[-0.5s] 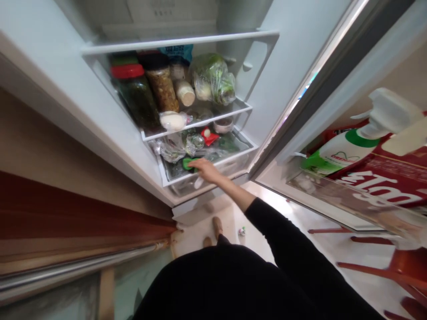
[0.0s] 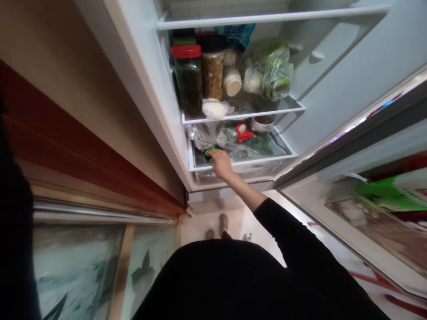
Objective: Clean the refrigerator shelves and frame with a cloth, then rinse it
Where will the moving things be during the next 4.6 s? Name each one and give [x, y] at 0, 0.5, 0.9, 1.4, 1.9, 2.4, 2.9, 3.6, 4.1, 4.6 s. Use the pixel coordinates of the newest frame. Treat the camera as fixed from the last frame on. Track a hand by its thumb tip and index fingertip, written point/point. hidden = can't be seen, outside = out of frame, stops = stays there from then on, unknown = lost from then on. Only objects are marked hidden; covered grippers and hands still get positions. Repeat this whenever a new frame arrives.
green and black cloth: [211, 153] [193, 176] [191, 150] [191, 179] [177, 104] [184, 134] [184, 136] [174, 83] [175, 199] [191, 216]
right hand: [215, 161]/[207, 153] [201, 180]/[192, 180] [193, 144]/[191, 137] [193, 169]/[184, 163] [174, 110]/[172, 102] [184, 147]/[180, 138] [182, 145]/[180, 135] [175, 91]/[164, 79] [171, 188]/[164, 192] [176, 213]/[182, 212]

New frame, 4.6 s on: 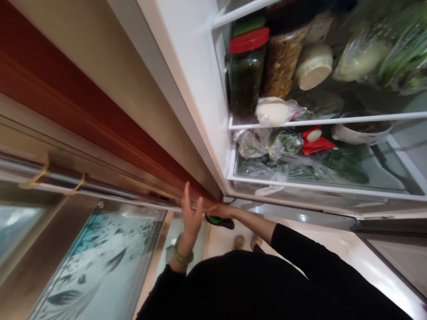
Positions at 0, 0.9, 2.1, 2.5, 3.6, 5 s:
green and black cloth: [220, 220] [254, 166] [235, 156] [232, 150] [228, 176] [297, 259]
left hand: [199, 194]/[187, 180] [209, 167]/[195, 145] [213, 132]/[171, 115] [210, 134]/[172, 113] [177, 198]/[169, 181] [254, 241]/[248, 224]
right hand: [206, 211]/[211, 213] [251, 156]/[251, 143] [245, 149]/[236, 139] [228, 156]/[227, 144] [210, 185]/[203, 175] [289, 249]/[286, 250]

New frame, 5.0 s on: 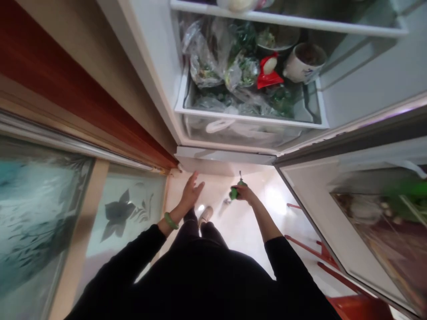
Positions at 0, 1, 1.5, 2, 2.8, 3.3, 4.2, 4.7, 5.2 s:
green and black cloth: [236, 190] [280, 147] [216, 147] [205, 147] [188, 146] [225, 149] [268, 151] [267, 147] [266, 148]
white plastic bag handle: [221, 124] [221, 124] [221, 124] [221, 124] [221, 124] [221, 124] [235, 116] [231, 118] [233, 115]
left hand: [204, 183]/[199, 170] [224, 122]/[219, 102] [221, 122]/[219, 104] [188, 136]/[188, 132] [168, 170]/[169, 168] [192, 141]/[195, 139] [236, 106]/[237, 112] stops
right hand: [231, 185]/[229, 186] [270, 148]/[276, 145] [207, 146]/[211, 141] unknown

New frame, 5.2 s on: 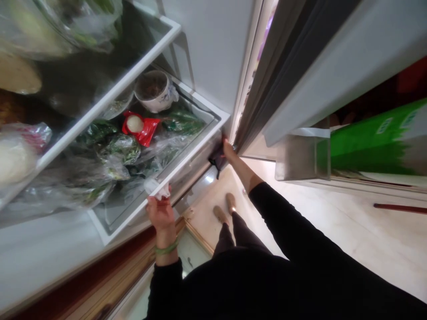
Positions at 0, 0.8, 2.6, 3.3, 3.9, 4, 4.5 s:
green and black cloth: [218, 155] [218, 157] [201, 237] [223, 167] [210, 174] [216, 173] [224, 157]
white plastic bag handle: [159, 189] [160, 189] [175, 184] [167, 189] stops
left hand: [148, 196]/[158, 190] [150, 198]/[158, 189] [159, 192]/[168, 194] [148, 201]/[163, 191] stops

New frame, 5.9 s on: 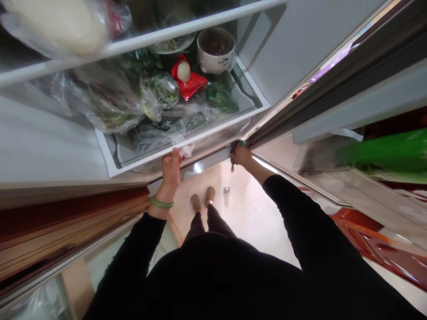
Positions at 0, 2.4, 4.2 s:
green and black cloth: hidden [183, 199] [150, 183]
left hand: [176, 146]/[183, 147] [174, 210]/[169, 203] [144, 186]/[147, 187]

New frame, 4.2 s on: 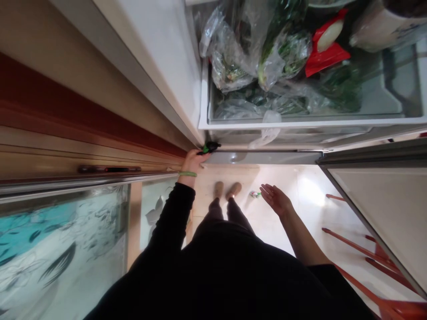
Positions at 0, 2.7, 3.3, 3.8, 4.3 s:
green and black cloth: [209, 148] [235, 174] [322, 154] [322, 144] [295, 147]
left hand: [204, 147]/[204, 150] [235, 170]/[232, 168] [307, 155]/[321, 148] [318, 151]/[323, 149] [284, 148]/[282, 147]
right hand: [271, 187]/[269, 185] [239, 162]/[236, 162] [325, 159]/[330, 151] [325, 139]/[344, 138] [290, 141]/[302, 142]

